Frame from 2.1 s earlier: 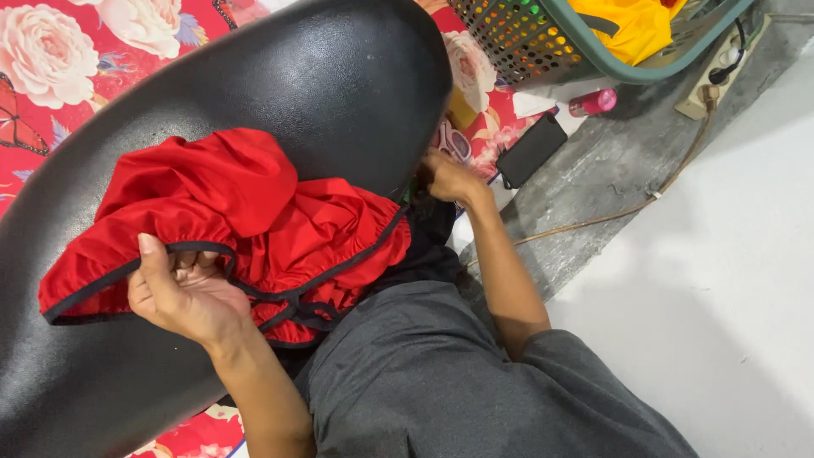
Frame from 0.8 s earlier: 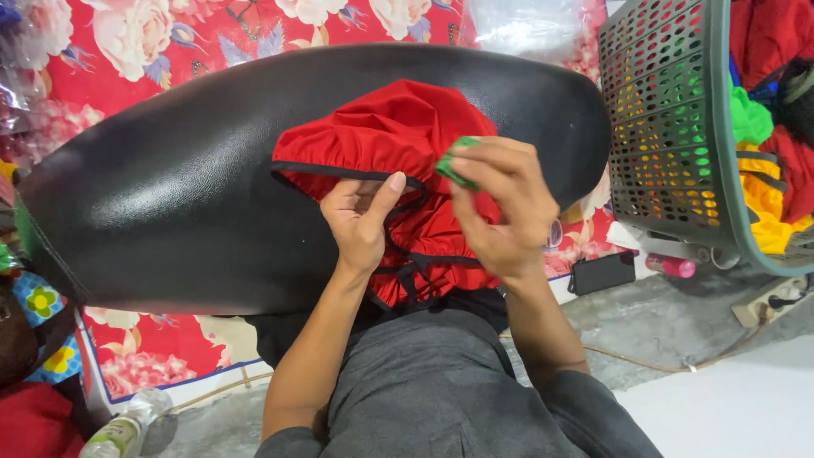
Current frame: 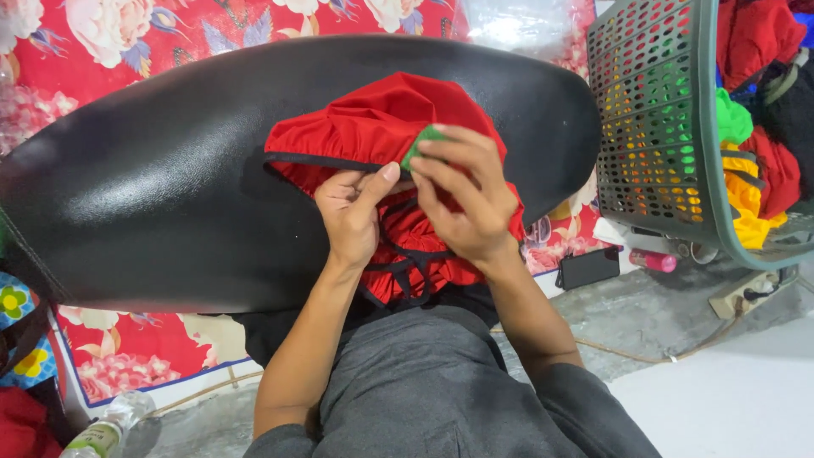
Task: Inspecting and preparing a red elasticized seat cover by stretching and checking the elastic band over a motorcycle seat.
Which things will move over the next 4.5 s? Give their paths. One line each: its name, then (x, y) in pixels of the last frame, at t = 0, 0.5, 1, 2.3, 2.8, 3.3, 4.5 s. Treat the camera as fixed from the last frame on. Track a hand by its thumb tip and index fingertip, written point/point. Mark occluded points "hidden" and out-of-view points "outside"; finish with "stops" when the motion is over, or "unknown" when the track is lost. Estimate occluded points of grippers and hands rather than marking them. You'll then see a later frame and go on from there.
red elasticized seat cover: (379, 140) (377, 141) (377, 143) (384, 151) (406, 177) (391, 175) (373, 167)
small green tool: (424, 146) (422, 157) (440, 141) (453, 133) (624, 223) hidden (563, 259)
left hand: (392, 168)/(395, 162) (383, 172)/(384, 165) (383, 174)/(385, 169) (385, 175)/(390, 182) (364, 175)/(368, 168) (258, 222)/(227, 167) (262, 245)/(180, 192)
right hand: (419, 159)/(418, 155) (417, 164)/(416, 162) (423, 164)/(422, 162) (440, 147)/(439, 147) (640, 211)/(638, 209) (505, 223)/(513, 225) (413, 246)/(427, 232)

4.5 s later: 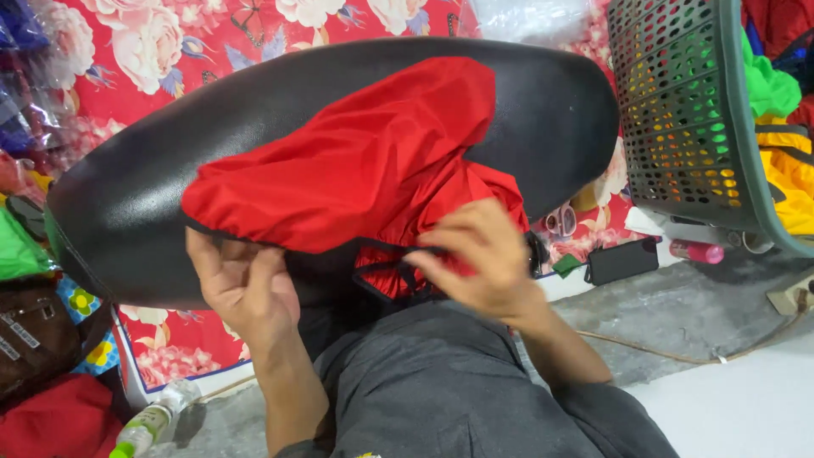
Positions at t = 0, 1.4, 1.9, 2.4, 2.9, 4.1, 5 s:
left hand: (274, 250)/(199, 203) (322, 226)/(332, 219) (311, 257)/(333, 266) (263, 250)/(286, 248) (330, 225)/(326, 225) (283, 190)/(285, 224) (201, 213)/(209, 222)
right hand: (417, 248)/(428, 234) (454, 231)/(452, 222) (513, 212)/(511, 221) (537, 202)/(521, 211) (453, 216)/(433, 216) (491, 198)/(471, 228) (477, 214)/(476, 215)

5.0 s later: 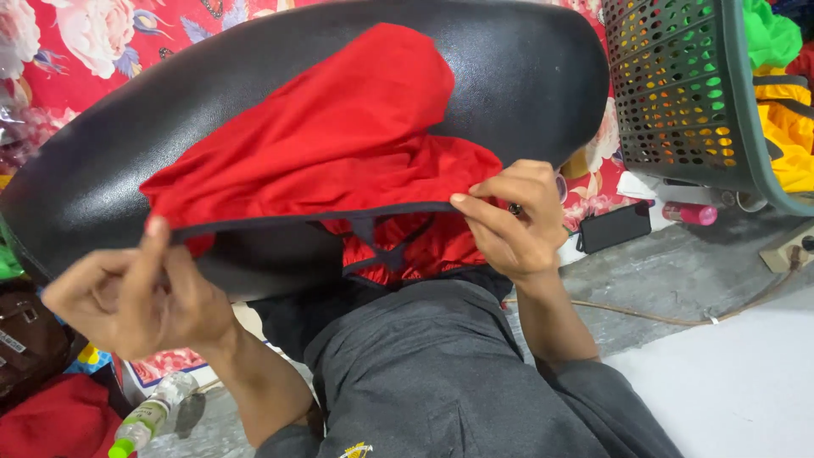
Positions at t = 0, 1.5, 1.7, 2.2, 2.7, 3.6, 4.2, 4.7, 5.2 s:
red elasticized seat cover: (343, 153) (336, 167) (333, 166) (331, 156) (332, 155) (324, 154) (313, 160) (314, 150) (322, 156)
left hand: (161, 214)/(168, 223) (227, 247)/(253, 255) (263, 238)/(265, 262) (307, 225)/(310, 234) (282, 200)/(293, 222) (311, 216)/(327, 214) (299, 238)/(290, 232) (349, 201)/(360, 212) (274, 214)/(290, 231)
right hand: (457, 194)/(455, 196) (536, 162)/(522, 170) (512, 163)/(512, 169) (486, 189)/(484, 202) (498, 154)/(497, 181) (468, 186)/(471, 202) (469, 185)/(471, 206) (468, 188)/(467, 202) (506, 163)/(500, 177)

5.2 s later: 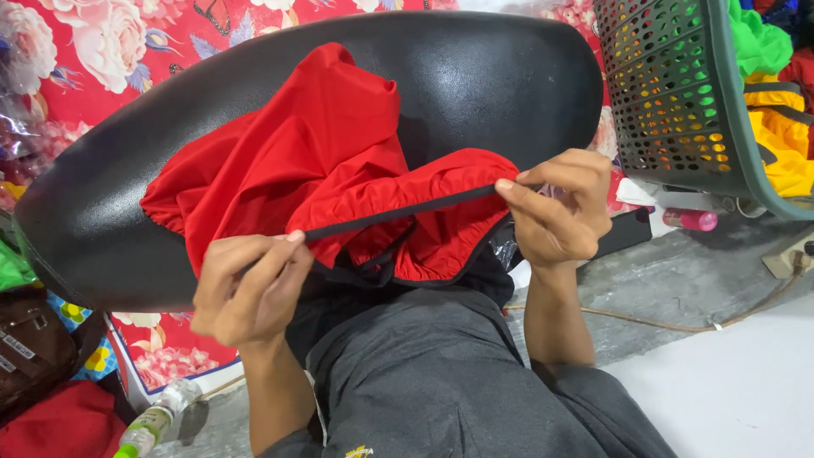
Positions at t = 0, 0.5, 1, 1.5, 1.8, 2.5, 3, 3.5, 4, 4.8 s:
red elasticized seat cover: (324, 165) (315, 166) (319, 169) (324, 168) (322, 177) (320, 171) (325, 182) (341, 184) (336, 173) (342, 161)
left hand: (278, 222)/(294, 237) (300, 228)/(314, 224) (291, 208)/(306, 231) (321, 222)/(325, 228) (341, 243)/(339, 231) (396, 261)/(386, 240) (331, 237)/(332, 245) (269, 256)/(259, 265) (308, 247)/(291, 224) (277, 188)/(294, 211)
right hand: (501, 171)/(497, 184) (467, 181)/(470, 176) (479, 170)/(476, 193) (472, 188)/(469, 192) (455, 208)/(460, 196) (430, 234)/(425, 231) (465, 210)/(465, 210) (523, 184)/(524, 184) (503, 190)/(503, 178) (514, 136)/(506, 159)

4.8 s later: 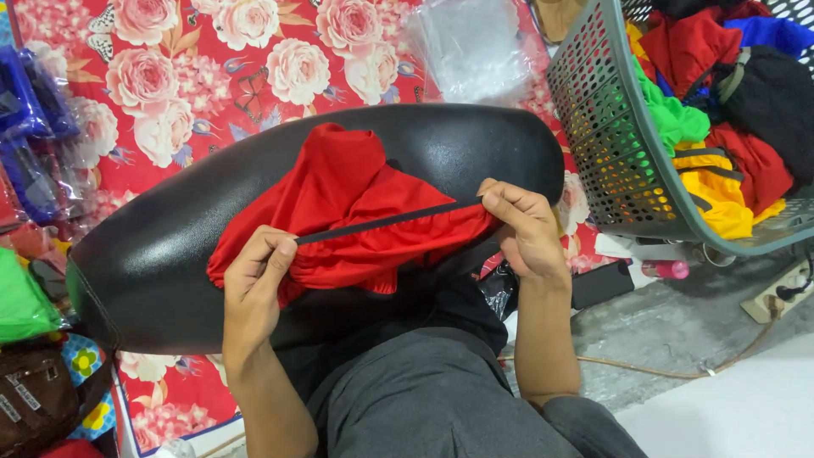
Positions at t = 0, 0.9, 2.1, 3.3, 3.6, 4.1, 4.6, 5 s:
left hand: (288, 239)/(302, 259) (274, 276)/(276, 289) (311, 283)/(313, 297) (308, 273)/(301, 274) (331, 293)/(336, 288) (262, 271)/(278, 277) (317, 285)/(319, 277) (296, 281)/(294, 277)
right hand: (485, 194)/(480, 212) (458, 242)/(461, 243) (463, 238)/(473, 236) (472, 221)/(477, 221) (455, 256)/(455, 256) (483, 220)/(482, 237) (461, 239)/(461, 246) (449, 262)/(448, 250)

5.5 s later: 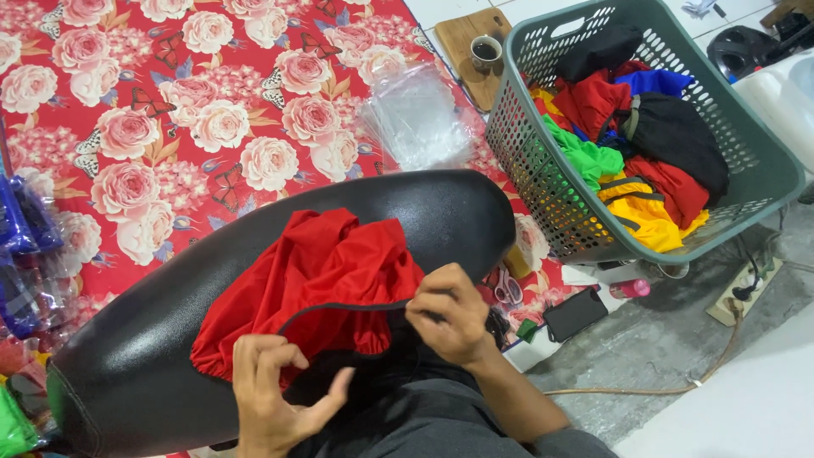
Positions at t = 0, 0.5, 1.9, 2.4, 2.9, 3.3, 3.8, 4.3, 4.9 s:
red elasticized seat cover: (312, 290) (308, 291) (353, 308) (353, 307) (344, 308) (340, 304) (340, 294) (334, 296) (330, 296)
left hand: (341, 362)/(301, 358) (322, 338)/(321, 345) (296, 339)/(289, 351) (296, 338)/(288, 349) (289, 339)/(282, 351) (279, 336)/(272, 346) (260, 321)/(265, 332) (223, 350)/(225, 365) (233, 346)/(235, 357)
right hand: (405, 303)/(410, 304) (391, 317)/(393, 316) (406, 312)/(408, 287) (401, 310)/(406, 299) (393, 330)/(407, 319) (395, 325)/(381, 308) (415, 254)/(403, 262) (436, 252)/(439, 261) (431, 248)/(432, 258)

